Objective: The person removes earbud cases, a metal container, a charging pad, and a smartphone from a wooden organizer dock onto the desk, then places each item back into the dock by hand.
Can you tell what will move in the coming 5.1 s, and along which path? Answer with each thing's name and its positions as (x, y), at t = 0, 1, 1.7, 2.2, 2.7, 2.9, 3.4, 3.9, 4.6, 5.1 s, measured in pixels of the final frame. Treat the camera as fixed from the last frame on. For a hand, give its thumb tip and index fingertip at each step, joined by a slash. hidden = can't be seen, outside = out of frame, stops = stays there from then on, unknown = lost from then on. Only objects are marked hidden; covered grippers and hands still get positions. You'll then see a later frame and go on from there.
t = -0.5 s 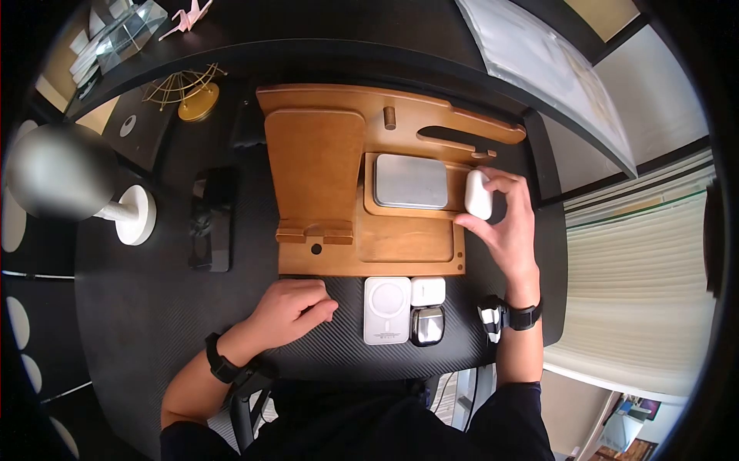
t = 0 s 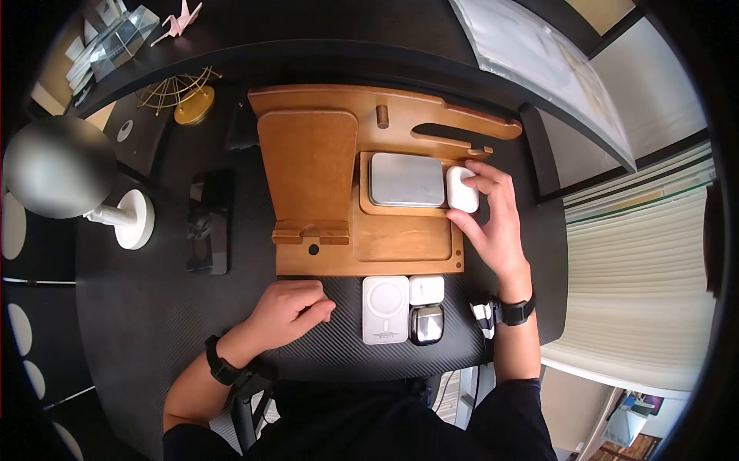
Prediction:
white magnetic charging pad: (386, 309) (376, 321) (385, 240) (379, 231) stops
small white earbud case: (427, 289) (427, 289) (427, 289) (427, 289) (413, 300) (418, 298) (423, 293) (426, 229) (429, 222) (429, 222)
black and silver earbud case: (427, 324) (427, 324) (427, 324) (427, 324) (427, 324) (427, 324) (427, 324) (427, 324) (421, 326) (429, 255)
right hand: (446, 214)/(470, 182) (385, 359)/(376, 317) (387, 275)/(382, 233) (409, 306)/(406, 265) (400, 362)/(398, 313) (399, 357)/(397, 313) (401, 351)/(404, 311) (408, 290)/(413, 244) (416, 345)/(417, 309) (422, 283)/(433, 247)

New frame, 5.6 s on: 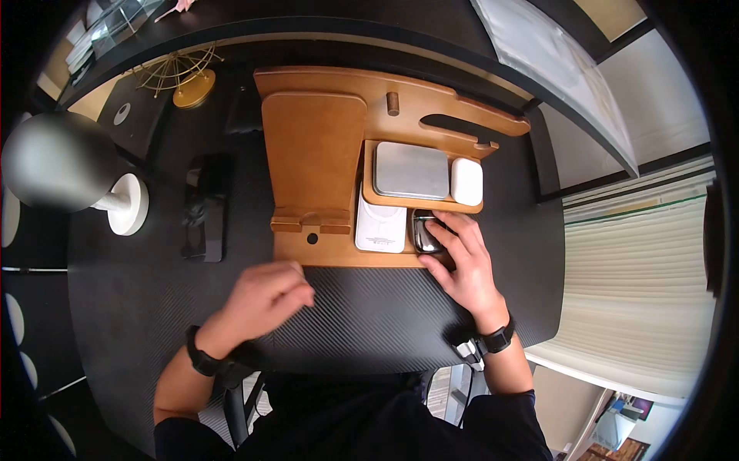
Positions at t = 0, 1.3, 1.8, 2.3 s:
black smartphone: (206, 207) (235, 207) (219, 225) (198, 146)
left hand: (308, 289)/(298, 298) (239, 239)/(205, 182) (208, 219)/(201, 194) (190, 184)/(171, 151)
right hand: (424, 259)/(432, 226) (423, 267)/(450, 210) (424, 268)/(450, 210) (428, 265)/(457, 209)

